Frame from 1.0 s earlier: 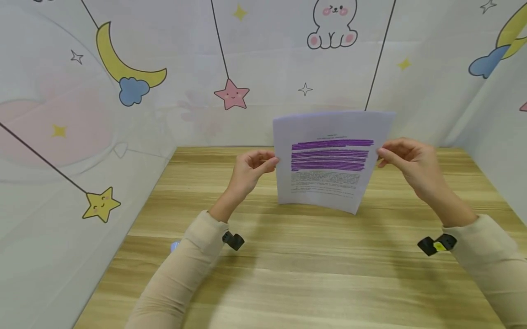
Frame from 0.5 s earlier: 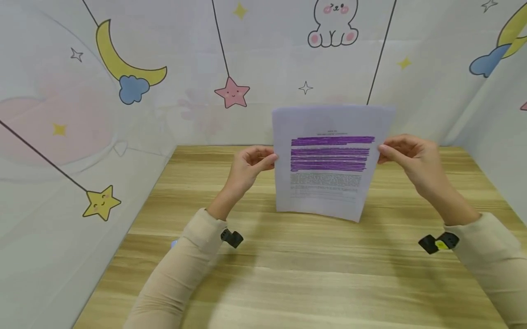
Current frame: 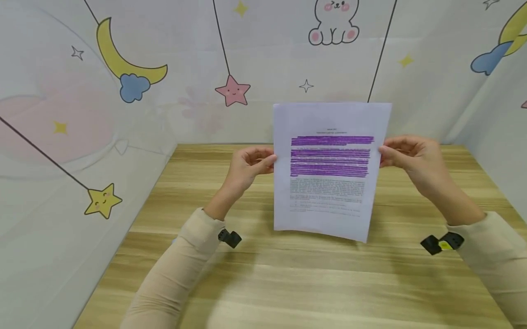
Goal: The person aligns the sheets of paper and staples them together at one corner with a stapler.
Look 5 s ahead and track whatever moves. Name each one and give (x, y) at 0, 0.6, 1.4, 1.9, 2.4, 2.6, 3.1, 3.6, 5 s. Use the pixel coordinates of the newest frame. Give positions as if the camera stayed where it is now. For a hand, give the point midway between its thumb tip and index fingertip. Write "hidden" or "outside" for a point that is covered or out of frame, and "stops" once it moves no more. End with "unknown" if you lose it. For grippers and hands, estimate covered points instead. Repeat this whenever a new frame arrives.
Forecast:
stack of white printed sheets with purple highlighting: (328, 172) (326, 199) (321, 231) (321, 238) stops
left hand: (272, 157) (273, 178) (271, 203) (272, 211) (273, 214) (274, 213) (273, 214) (268, 214) (185, 209)
right hand: (372, 150) (364, 170) (353, 198) (352, 205) (350, 208) (350, 208) (351, 208) stops

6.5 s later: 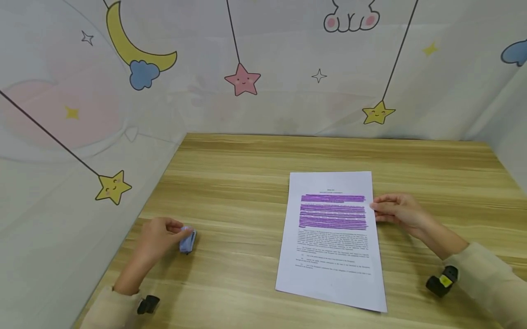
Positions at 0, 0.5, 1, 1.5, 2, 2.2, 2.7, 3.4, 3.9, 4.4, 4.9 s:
small light blue stapler: (188, 240) (187, 240) (200, 228) (228, 209) (248, 197) (254, 194) (267, 190) (279, 184) (281, 185) (282, 185) (285, 185)
left hand: (185, 229) (186, 230) (199, 219) (229, 202) (249, 191) (255, 189) (267, 185) (280, 183) (281, 182) (282, 183) (286, 183)

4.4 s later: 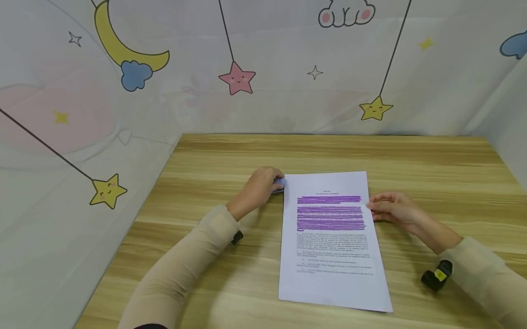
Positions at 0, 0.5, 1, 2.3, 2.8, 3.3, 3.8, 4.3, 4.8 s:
left hand: (279, 181) (283, 182) (283, 180) (300, 162) stops

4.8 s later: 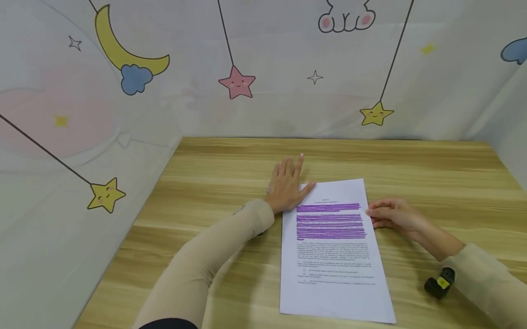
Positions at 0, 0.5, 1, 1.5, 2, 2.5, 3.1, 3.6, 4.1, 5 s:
small light blue stapler: (271, 188) (269, 190) (269, 191) (270, 191) (270, 191) hidden hidden hidden hidden (283, 190)

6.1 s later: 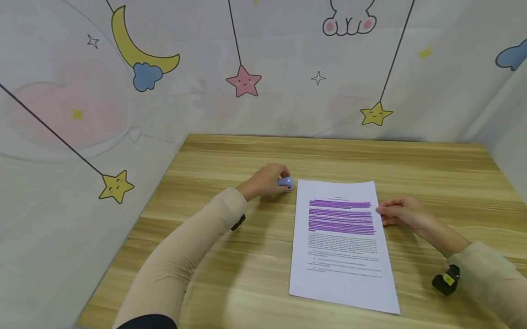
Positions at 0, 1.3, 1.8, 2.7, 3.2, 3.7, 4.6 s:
small light blue stapler: (285, 183) (264, 181) (238, 187) (201, 204) (192, 216) (188, 225) hidden
left hand: (284, 183) (263, 180) (238, 185) (202, 201) (192, 212) (190, 221) unknown
right hand: (368, 209) (373, 209) (374, 208) (376, 209) stops

